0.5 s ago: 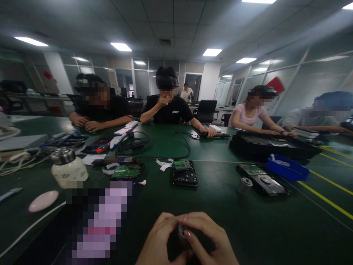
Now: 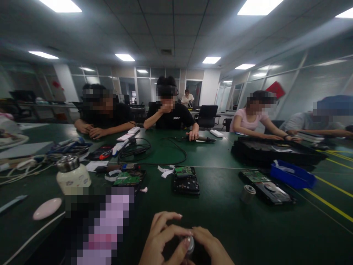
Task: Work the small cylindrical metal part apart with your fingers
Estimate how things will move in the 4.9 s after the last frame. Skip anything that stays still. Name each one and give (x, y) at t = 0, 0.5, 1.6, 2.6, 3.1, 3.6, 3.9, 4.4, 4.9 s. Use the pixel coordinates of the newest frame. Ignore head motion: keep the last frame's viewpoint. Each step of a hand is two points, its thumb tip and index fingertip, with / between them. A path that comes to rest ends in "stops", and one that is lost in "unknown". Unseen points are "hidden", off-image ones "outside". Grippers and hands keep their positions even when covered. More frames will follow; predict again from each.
left hand: (185, 239)/(191, 235) (172, 219)/(175, 218) (187, 251)/(194, 228) (183, 257)/(196, 242) (182, 253)/(195, 240) (168, 224)/(172, 210) (167, 223)/(173, 214) (177, 234)/(180, 229) (181, 243)/(189, 228)
right hand: (185, 262)/(180, 233) (185, 262)/(178, 233) (185, 264)/(177, 239) (187, 263)/(179, 244) stops

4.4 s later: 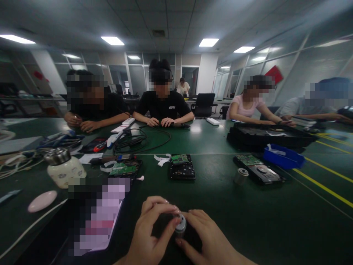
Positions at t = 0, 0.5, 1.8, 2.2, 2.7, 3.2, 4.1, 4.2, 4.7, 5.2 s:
left hand: (173, 216)/(176, 211) (176, 223)/(184, 210) (176, 222)/(185, 218) (172, 214)/(177, 210) (164, 200)/(166, 195) (179, 220)/(185, 214) (177, 227)/(185, 216) (178, 225)/(186, 219) (161, 198)/(167, 191) (173, 224)/(176, 219)
right hand: (182, 242)/(174, 223) (183, 244)/(174, 223) (182, 245)/(176, 223) (181, 248)/(177, 223) (181, 249)/(176, 220) (181, 248)/(175, 225) (181, 250)/(177, 226) stops

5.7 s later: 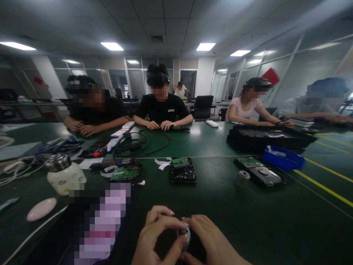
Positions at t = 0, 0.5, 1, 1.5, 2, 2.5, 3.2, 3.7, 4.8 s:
left hand: (179, 236)/(184, 228) (179, 233)/(181, 227) (172, 212)/(174, 209) (168, 205)/(169, 201) (179, 233)/(184, 229) (179, 232)/(185, 226) (178, 231)/(181, 230) (179, 220)/(180, 220) (181, 231)/(187, 225)

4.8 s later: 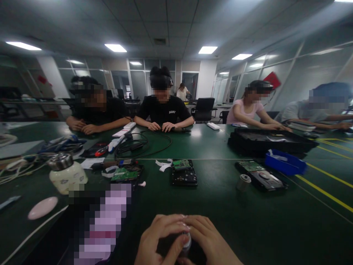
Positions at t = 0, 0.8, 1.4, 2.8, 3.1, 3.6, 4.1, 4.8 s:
left hand: (181, 234)/(187, 228) (179, 239)/(186, 239) (175, 218)/(179, 215) (182, 257)/(186, 218) (179, 255)/(184, 216) (180, 254)/(183, 217) (182, 254)/(184, 219) (183, 255)/(186, 224)
right hand: outside/(175, 231) (186, 261)/(177, 234) (183, 259)/(175, 231) (198, 258)/(184, 225) (198, 253)/(181, 233) (191, 255)/(174, 242) (197, 215)/(193, 196) (193, 217)/(185, 207)

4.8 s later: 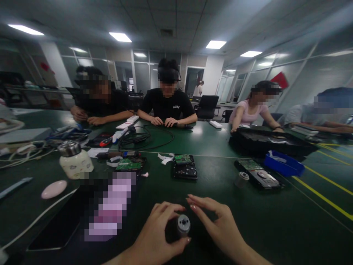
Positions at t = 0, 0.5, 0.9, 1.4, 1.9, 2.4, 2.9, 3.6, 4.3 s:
small silver metal cylinder: (184, 225) (181, 227) (183, 228) (185, 227) (184, 229) (184, 228) (177, 227) (177, 229) (176, 237)
left hand: (181, 238)/(186, 212) (183, 237)/(188, 221) (183, 240)/(187, 222) (184, 243)/(190, 225) (187, 247)/(191, 224) (190, 244)/(190, 223) (187, 242)/(179, 216) (185, 243)/(176, 221) (183, 242)/(180, 228)
right hand: (193, 206)/(186, 197) (187, 224)/(178, 222) (188, 224)/(181, 216) (194, 223)/(190, 213) (198, 199)/(196, 197) (198, 199)/(196, 197) (192, 208)/(193, 200) (189, 219)/(189, 211) (186, 235)/(180, 235)

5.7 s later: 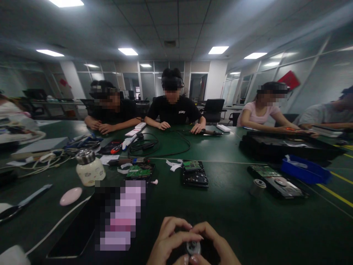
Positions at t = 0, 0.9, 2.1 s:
left hand: (193, 258)/(202, 240) (175, 209)/(179, 205) (192, 243)/(201, 241)
right hand: (191, 256)/(188, 241) outside/(189, 241) outside/(185, 244)

